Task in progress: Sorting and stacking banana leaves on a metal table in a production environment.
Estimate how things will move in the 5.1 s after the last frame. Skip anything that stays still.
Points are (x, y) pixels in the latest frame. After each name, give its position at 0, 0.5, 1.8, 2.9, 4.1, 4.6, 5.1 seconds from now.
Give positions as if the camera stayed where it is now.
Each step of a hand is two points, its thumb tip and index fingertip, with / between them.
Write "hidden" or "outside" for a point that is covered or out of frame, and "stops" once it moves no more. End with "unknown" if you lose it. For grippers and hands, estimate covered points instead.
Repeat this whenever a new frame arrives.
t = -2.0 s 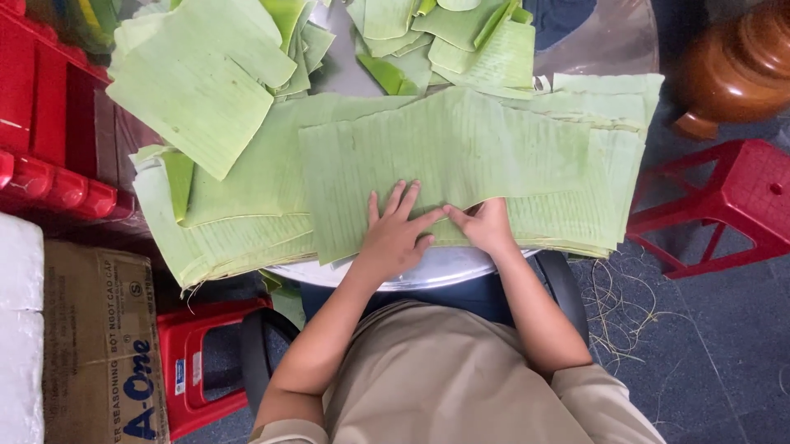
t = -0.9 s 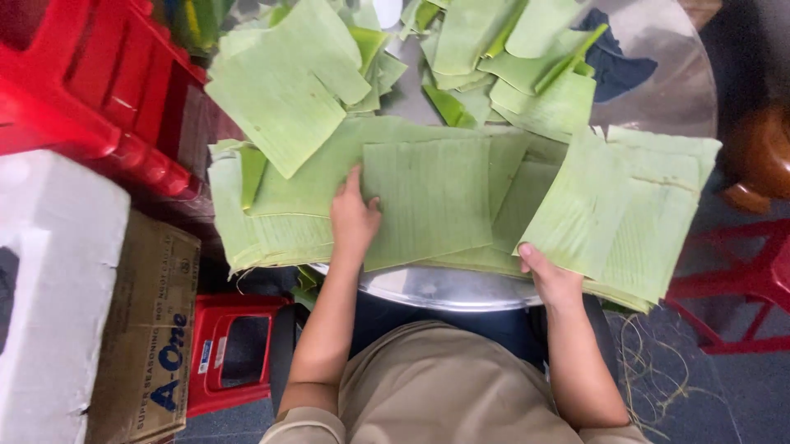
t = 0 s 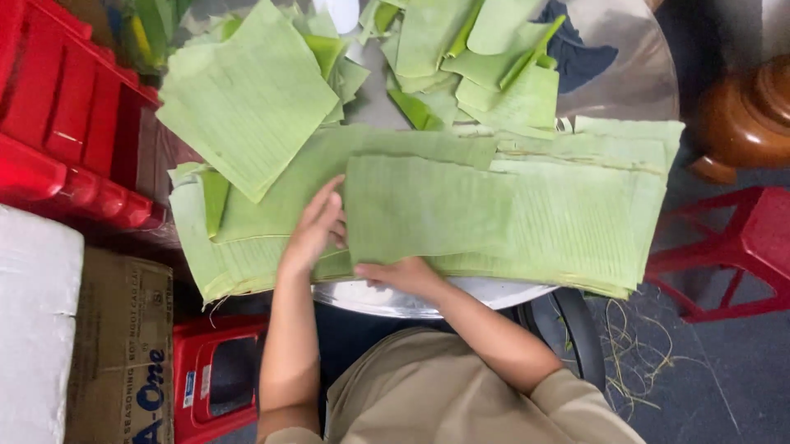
small pale banana leaf pieces: (428, 207) (414, 201) (410, 180) (396, 201) (393, 200) (498, 15) (469, 31)
left hand: (334, 194)/(340, 180) (348, 232)/(353, 210) (410, 265)/(432, 226) (358, 227)/(361, 211) (359, 208)/(352, 197) (382, 246)/(372, 212) (384, 238)/(375, 223)
right hand: (355, 271)/(362, 267) (417, 226)/(427, 210) (439, 228)/(446, 216) (418, 265)/(423, 243) (435, 204)/(442, 210) (526, 44)/(547, 62) (484, 82)/(486, 81)

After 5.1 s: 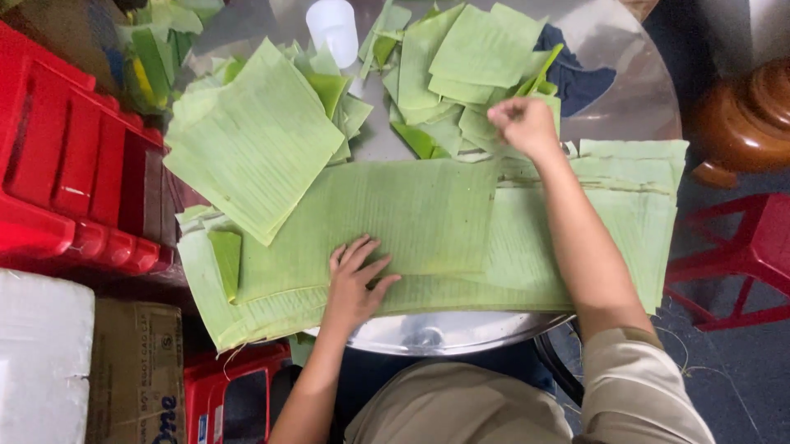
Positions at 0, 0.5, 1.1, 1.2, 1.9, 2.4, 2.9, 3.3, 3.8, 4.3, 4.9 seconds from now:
long banana leaf with glossy dark side: (364, 220) (395, 230) (447, 219) (440, 218) (394, 224) (433, 224) (449, 221) (444, 214) (443, 215) (449, 200) (462, 199)
left hand: (399, 276)/(390, 261) (460, 270)/(458, 268) (484, 289)/(488, 270) (459, 300)/(464, 278) (375, 299)/(332, 263) (331, 308)/(340, 284) (364, 327)/(353, 300) (368, 333)/(382, 287) (398, 312)/(412, 288) (408, 314)/(417, 292) (405, 284)/(413, 255)
right hand: (491, 113)/(492, 112) (547, 267)/(543, 224) (493, 245)/(521, 217) (495, 255)/(492, 221) (455, 274)/(431, 269) (502, 234)/(492, 228) (514, 257)/(528, 211) (508, 263)/(491, 252) (509, 258)/(492, 251) (513, 229)/(500, 217) (545, 223)/(556, 215)

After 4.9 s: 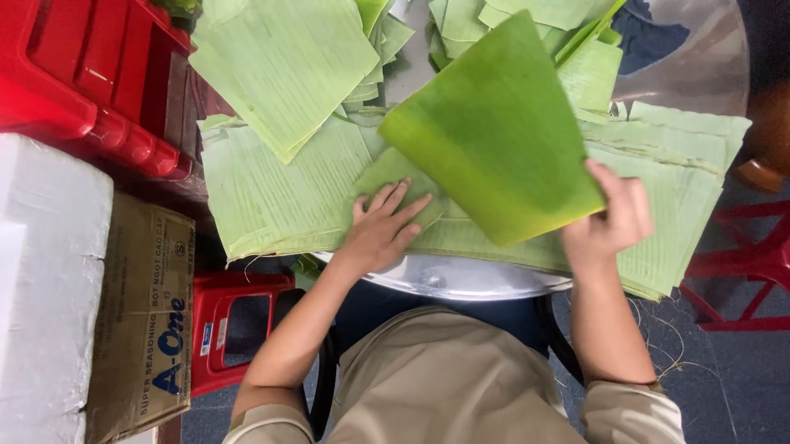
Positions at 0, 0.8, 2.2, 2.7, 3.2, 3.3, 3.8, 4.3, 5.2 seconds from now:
long banana leaf with glossy dark side: (494, 133) (552, 141) stops
left hand: (417, 222)/(429, 196) (420, 215)/(432, 187) (420, 213)/(430, 184) (420, 213)/(430, 186) (419, 213)/(429, 184) (419, 213)/(429, 185) (420, 215)/(431, 189) (399, 226)/(445, 214) (358, 192)/(364, 159)
right hand: (577, 172)/(592, 164) (441, 220)/(444, 217) (389, 255)/(385, 250) (385, 255)/(388, 258) (381, 264)/(385, 263) (383, 263)/(386, 264) (421, 276)/(420, 272) (467, 287)/(469, 286) (642, 258)/(654, 254)

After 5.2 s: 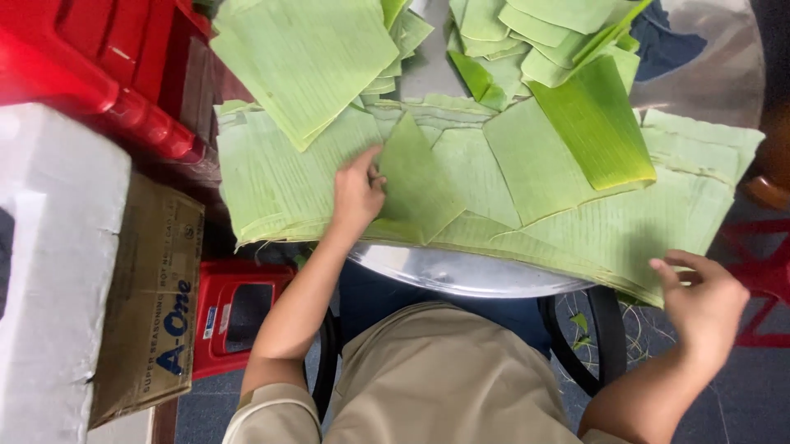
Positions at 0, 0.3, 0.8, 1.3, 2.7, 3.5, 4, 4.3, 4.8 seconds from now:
long banana leaf with glossy dark side: (571, 138) (571, 138) (571, 138) (571, 138) (571, 138) (578, 146) (443, 158) (417, 160) (420, 150)
pointed banana leaf scrap: (413, 183) (156, 231) (207, 267) (375, 232) hidden hidden hidden hidden hidden
left hand: (374, 181)/(382, 149) (127, 284)/(98, 270) (176, 300)/(186, 294) (324, 228)/(327, 224) (199, 414)/(202, 315) (517, 196)/(526, 193) (418, 212)/(420, 207) (367, 224)/(374, 217) (388, 208)/(400, 200)
right hand: (655, 262)/(667, 258) (581, 272)/(585, 260) (558, 270)/(558, 253) (416, 222)/(410, 206) (285, 297)/(269, 248) (628, 161)/(626, 156) (448, 220)/(453, 203) (413, 244)/(409, 197) (492, 198)/(478, 187)

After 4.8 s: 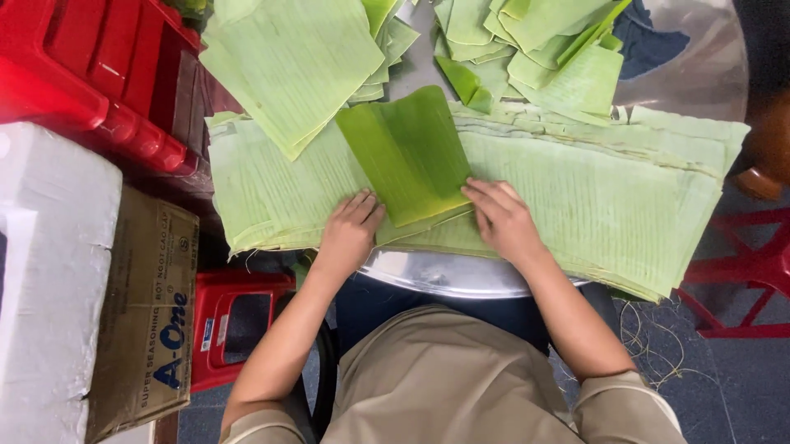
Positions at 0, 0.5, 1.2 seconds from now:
left hand: (373, 216)/(384, 208) (370, 223)/(369, 215) (362, 226)/(382, 209)
right hand: (474, 203)/(459, 193) (461, 210)/(448, 211) (457, 214)/(446, 199)

